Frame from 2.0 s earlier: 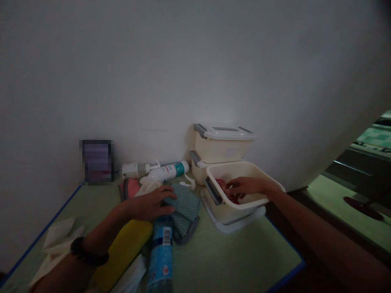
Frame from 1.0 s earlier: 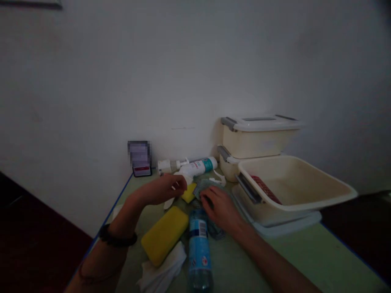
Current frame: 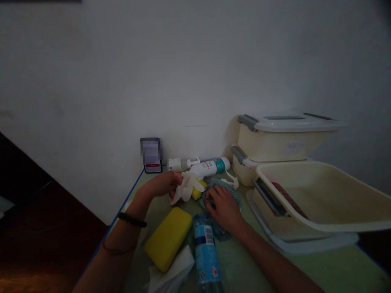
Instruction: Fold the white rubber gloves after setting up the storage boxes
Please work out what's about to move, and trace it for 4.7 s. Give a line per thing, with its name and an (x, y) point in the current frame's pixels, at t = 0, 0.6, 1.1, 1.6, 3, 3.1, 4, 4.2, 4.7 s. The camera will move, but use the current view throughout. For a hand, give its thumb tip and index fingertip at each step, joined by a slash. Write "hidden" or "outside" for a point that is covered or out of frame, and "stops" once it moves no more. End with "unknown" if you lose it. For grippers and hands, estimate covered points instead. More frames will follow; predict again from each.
white rubber glove: (188, 186) (188, 186) (188, 186) (188, 186) (188, 186) (188, 186) (186, 193) (185, 195) (182, 186)
pink cloth with gray trim: (175, 183) (181, 190) (179, 203) (180, 202) (192, 152) (194, 155) (210, 173) (209, 174) (205, 180)
left hand: (174, 189)/(179, 193) (174, 159)/(171, 168) (167, 192)/(166, 198) (161, 202)/(169, 197) (165, 151)/(169, 147) (170, 157)/(175, 154) (185, 182)/(190, 181) (185, 173)/(187, 174) (181, 159)/(180, 159)
right hand: (209, 200)/(207, 201) (209, 200)/(207, 201) (195, 229)/(194, 194) (198, 215)/(195, 205) (224, 135)/(215, 132) (225, 137)/(215, 135) (217, 153)/(211, 155) (218, 155)/(211, 154) (213, 168)/(208, 173)

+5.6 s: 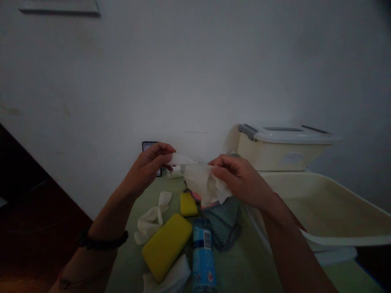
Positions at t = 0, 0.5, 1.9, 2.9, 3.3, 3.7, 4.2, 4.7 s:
white rubber glove: (205, 180) (196, 187) (200, 203) (203, 212) (201, 199) (199, 202) (201, 200) (199, 198)
left hand: (173, 155)/(174, 154) (188, 180)/(184, 178) (185, 183)/(183, 170) (198, 188)/(194, 184) (188, 170)/(181, 168) (186, 180)/(182, 170) (183, 179)/(180, 172) (182, 171)/(178, 169)
right hand: (211, 168)/(215, 179) (205, 164)/(206, 171) (204, 203)/(198, 189) (195, 186)/(207, 186) (203, 168)/(207, 169) (200, 183)/(207, 175) (211, 176)/(218, 176) (212, 177)/(216, 181)

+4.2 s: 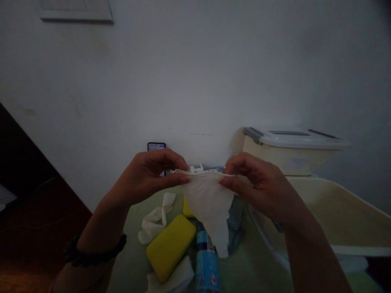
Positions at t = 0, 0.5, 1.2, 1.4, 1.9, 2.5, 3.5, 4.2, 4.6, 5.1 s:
white rubber glove: (210, 202) (207, 199) (215, 212) (216, 210) (213, 212) (212, 214) (207, 210) (208, 209) (210, 209) (209, 201)
left hand: (190, 181)/(187, 173) (190, 172)/(185, 170) (190, 199)/(192, 192) (190, 191)/(194, 187) (198, 200)/(190, 190) (197, 193)/(190, 190) (196, 189)/(196, 187) (185, 188)/(178, 191) (192, 192)/(184, 188) (188, 180)/(191, 181)
right hand: (218, 179)/(225, 179) (219, 180)/(223, 183) (219, 188)/(231, 193) (219, 190)/(225, 190) (221, 192)/(224, 196) (212, 195)/(219, 189) (216, 188)/(219, 191) (227, 193)/(232, 195) (227, 183)/(223, 191) (230, 179)/(223, 176)

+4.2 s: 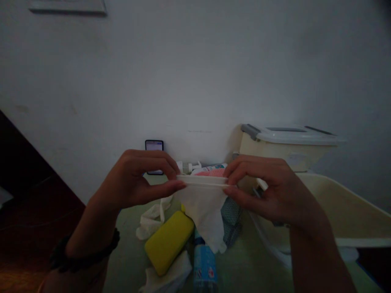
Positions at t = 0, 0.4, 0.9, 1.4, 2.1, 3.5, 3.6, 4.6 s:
white rubber glove: (205, 204) (206, 204) (205, 197) (203, 200) (200, 197) (198, 199) (198, 199) (206, 203)
left hand: (182, 184)/(175, 188) (188, 188)/(181, 184) (185, 176)/(188, 177) (184, 179)/(182, 176) (184, 180)/(176, 176) (181, 175)/(187, 165) (181, 175)/(188, 169) (213, 192)/(204, 169)
right hand: (223, 189)/(228, 190) (223, 178)/(220, 187) (227, 174)/(220, 172) (217, 181)/(224, 181) (218, 176)/(221, 176) (215, 184)/(209, 168) (213, 184)/(209, 171) (211, 175)/(208, 178)

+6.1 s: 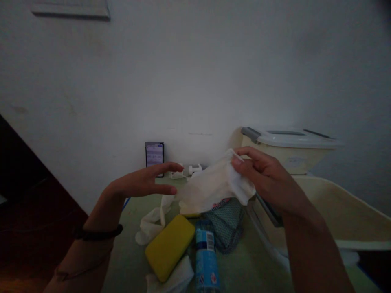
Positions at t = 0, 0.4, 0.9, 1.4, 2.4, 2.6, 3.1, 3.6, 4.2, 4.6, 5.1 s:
white rubber glove: (214, 186) (210, 204) (204, 199) (206, 198) (206, 197) (206, 197) (207, 202) stops
left hand: (177, 193)/(184, 174) (199, 181)/(193, 182) (201, 181)/(197, 175) (188, 180)/(194, 174) (191, 176)/(197, 172) (190, 175)/(197, 170) (198, 183)/(204, 177) (197, 184)/(201, 181) (191, 187)/(193, 188) (192, 186)/(192, 183) (194, 189)/(193, 185)
right hand: (229, 160)/(225, 161) (207, 191)/(201, 187) (212, 180)/(211, 178) (220, 191)/(218, 175) (223, 179)/(223, 174) (220, 184)/(220, 175) (216, 184)/(217, 179) (211, 191)/(210, 181) (220, 188)/(226, 185) (216, 194)/(218, 182) (217, 194)/(220, 191)

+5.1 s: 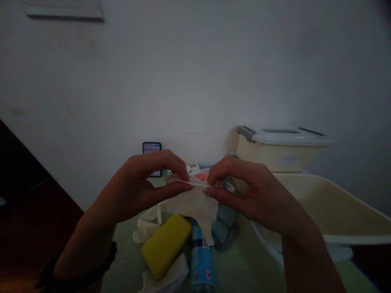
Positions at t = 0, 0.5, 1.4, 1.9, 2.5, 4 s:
white rubber glove: (197, 201) (196, 201) (195, 193) (194, 197) (188, 199) (195, 203)
left hand: (186, 188)/(185, 183) (186, 185)/(187, 183) (182, 174)/(178, 171) (193, 173)/(194, 167) (197, 172)/(194, 168) (193, 177)/(196, 173)
right hand: (207, 192)/(211, 189) (212, 193)/(219, 195) (215, 176)/(219, 167) (211, 172)/(209, 172) (199, 175)/(199, 174) (201, 181)/(197, 177)

